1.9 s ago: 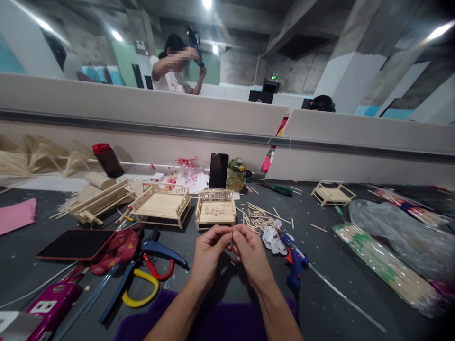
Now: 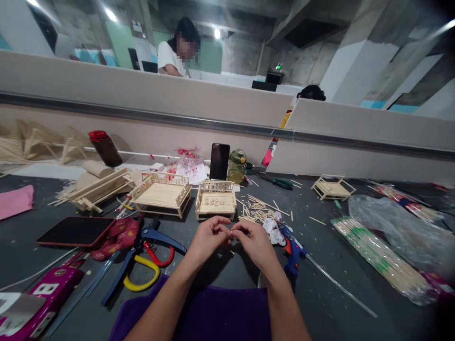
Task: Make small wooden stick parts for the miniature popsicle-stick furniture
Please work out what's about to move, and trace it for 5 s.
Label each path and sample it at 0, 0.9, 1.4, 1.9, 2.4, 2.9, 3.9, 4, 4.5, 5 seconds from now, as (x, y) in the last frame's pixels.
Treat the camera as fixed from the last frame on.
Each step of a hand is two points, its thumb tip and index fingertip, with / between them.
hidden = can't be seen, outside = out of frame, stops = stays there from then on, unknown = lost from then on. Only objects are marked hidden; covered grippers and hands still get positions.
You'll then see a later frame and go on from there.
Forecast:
small block of glued wooden stick pieces: (230, 230) (227, 231) (220, 239) (227, 225) (228, 222) (229, 221) (229, 222) (233, 226) (238, 233) (259, 249)
left hand: (234, 233)/(232, 225) (230, 229)/(229, 224) (221, 243)/(219, 239) (231, 228)/(229, 223) (231, 227)/(229, 218) (231, 227)/(230, 218) (232, 225)/(229, 218) (236, 229)/(234, 223) (242, 235)/(240, 231) (261, 252)/(260, 247)
right hand: (236, 231)/(230, 235) (230, 228)/(228, 232) (237, 235)/(235, 238) (232, 224)/(231, 227) (232, 224)/(230, 224) (233, 224)/(230, 225) (284, 253)/(290, 269) (290, 259)/(296, 276) (299, 257)/(298, 264) (294, 249)/(296, 250)

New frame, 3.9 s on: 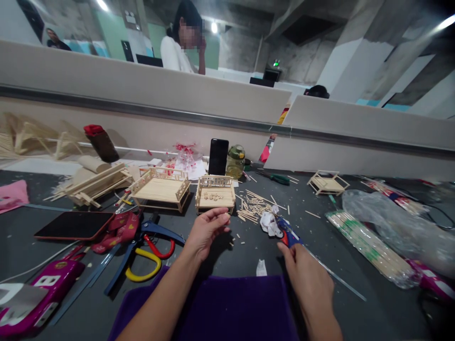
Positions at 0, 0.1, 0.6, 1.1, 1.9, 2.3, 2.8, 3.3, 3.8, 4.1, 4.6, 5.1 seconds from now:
blue hot glue gun: (290, 238) (291, 239) (294, 237) (293, 234) (300, 231) (294, 222) (263, 230) (263, 231) (263, 232) (264, 231) (265, 230) (270, 227)
small block of glued wooden stick pieces: (228, 214) (232, 218) (237, 224) (257, 239) (259, 239) (229, 213) (226, 210) stops
left hand: (232, 216)/(228, 211) (236, 220)/(233, 215) (241, 226)/(239, 223) (260, 241)/(259, 237) (261, 241)/(261, 236) (230, 214)/(228, 210) (229, 214)/(226, 208) (229, 214)/(226, 209) (229, 214)/(226, 208) stops
right hand: (281, 243)/(287, 258) (286, 249)/(292, 265) (295, 247)/(294, 254) (291, 239)/(293, 241) (290, 243)/(290, 236) (276, 231)/(271, 226) (251, 243)/(247, 245) (252, 242)/(251, 245) (251, 242)/(249, 249) (251, 242)/(250, 247) (252, 240)/(249, 249) (257, 235)/(252, 244)

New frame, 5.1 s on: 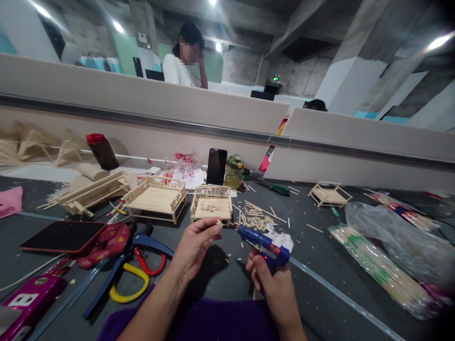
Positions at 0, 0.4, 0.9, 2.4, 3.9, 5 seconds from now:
blue hot glue gun: (267, 245) (287, 244) (282, 245) (285, 254) stops
small block of glued wooden stick pieces: (219, 224) (224, 225) (224, 228) (232, 238) (224, 229) (238, 242)
left hand: (222, 227)/(219, 220) (225, 229)/(222, 222) (227, 232)/(225, 226) (234, 241)/(233, 235) (227, 232)/(226, 226) (240, 246)/(241, 240)
right hand: (254, 253)/(249, 262) (295, 237)/(277, 252) (282, 253)/(285, 270) (239, 242)/(234, 244) (251, 240)/(247, 241) (277, 259)/(281, 270)

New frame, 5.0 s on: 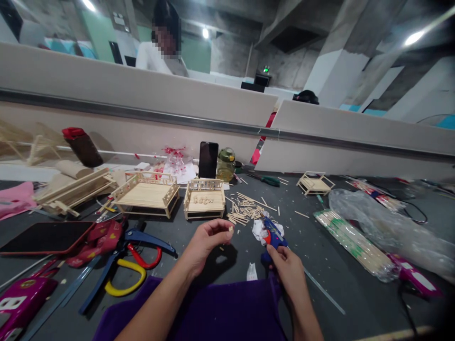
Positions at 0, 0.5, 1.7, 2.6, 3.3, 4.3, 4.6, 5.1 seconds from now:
blue hot glue gun: (275, 237) (280, 238) (270, 235) (259, 243) (259, 244) (265, 237) (260, 233) (265, 242)
small block of glued wooden stick pieces: (230, 230) (241, 242) (218, 218) (220, 221) (219, 219) (220, 219) (216, 219) (216, 221)
tiny cut wooden stick piece: hidden hidden hidden (220, 250) (220, 250) (220, 250) (220, 250) (224, 238)
left hand: (233, 234)/(233, 228) (246, 246)/(247, 239) (220, 222)/(219, 216) (221, 225)/(221, 217) (220, 223)/(221, 215) (222, 224)/(222, 217) (221, 224)/(220, 217) (219, 224)/(218, 218)
right hand: (267, 244)/(271, 253) (277, 242)/(274, 246) (259, 251)/(252, 247) (252, 260)/(247, 257) (251, 261)/(246, 258) (264, 237)/(262, 257) (259, 242)/(262, 252) (224, 241)/(221, 245)

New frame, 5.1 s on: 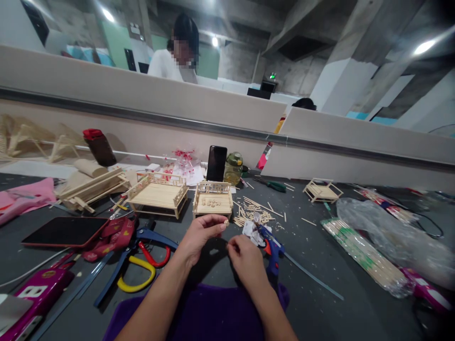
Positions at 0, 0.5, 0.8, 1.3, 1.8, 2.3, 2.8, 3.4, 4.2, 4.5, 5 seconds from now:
small block of glued wooden stick pieces: (226, 223) (233, 229) (235, 229) (237, 230) (229, 220) (224, 219) (223, 217) (227, 222) (222, 238) (226, 246) (231, 225)
tiny cut wooden stick piece: (233, 240) (236, 229) (238, 230) (239, 231) hidden hidden hidden hidden hidden hidden hidden
left hand: (229, 226)/(227, 220) (235, 233)/(234, 226) (237, 233)/(236, 227) (239, 234)/(238, 228) (230, 225)/(229, 217) (229, 224)/(225, 216) (227, 222)/(224, 216) (230, 221)/(213, 199) (223, 237)/(236, 213) (228, 244)/(238, 218) (234, 224)/(227, 210)
right hand: (232, 243)/(229, 247) (239, 232)/(235, 234) (241, 232)/(237, 234) (243, 233)/(238, 234) (245, 242)/(240, 243) (236, 248)/(232, 250) (263, 243)/(260, 245) (296, 235)/(293, 241) (241, 211)/(239, 208) (267, 214)/(260, 214) (276, 211)/(272, 214)

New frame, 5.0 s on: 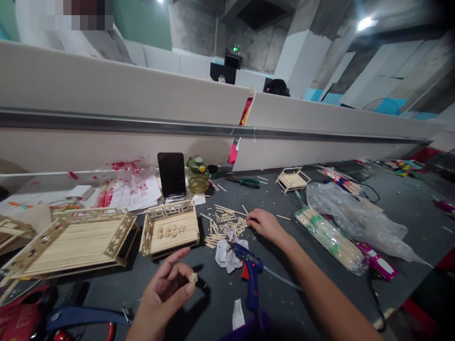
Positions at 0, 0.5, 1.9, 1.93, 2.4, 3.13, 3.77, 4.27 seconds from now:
blue hot glue gun: (251, 265) (251, 265) (251, 265) (251, 265) (251, 265) (250, 270) (253, 271) (262, 264)
small block of glued wooden stick pieces: (193, 278) (193, 275) (183, 272) (184, 271) (183, 276) (194, 276) (223, 279) hidden
left hand: (195, 281)/(189, 250) (193, 275)/(188, 252) (185, 279)/(185, 264) (185, 280)/(185, 264) (186, 284)/(185, 267) (198, 285)/(197, 272) (226, 285)/(227, 278) unknown
right hand: (251, 221)/(248, 224) (245, 220)/(245, 224) (253, 244)/(252, 239) (246, 251)/(246, 245) (204, 297)/(195, 300) (250, 285)/(256, 282) (247, 286)/(254, 292) (261, 281)/(264, 276)

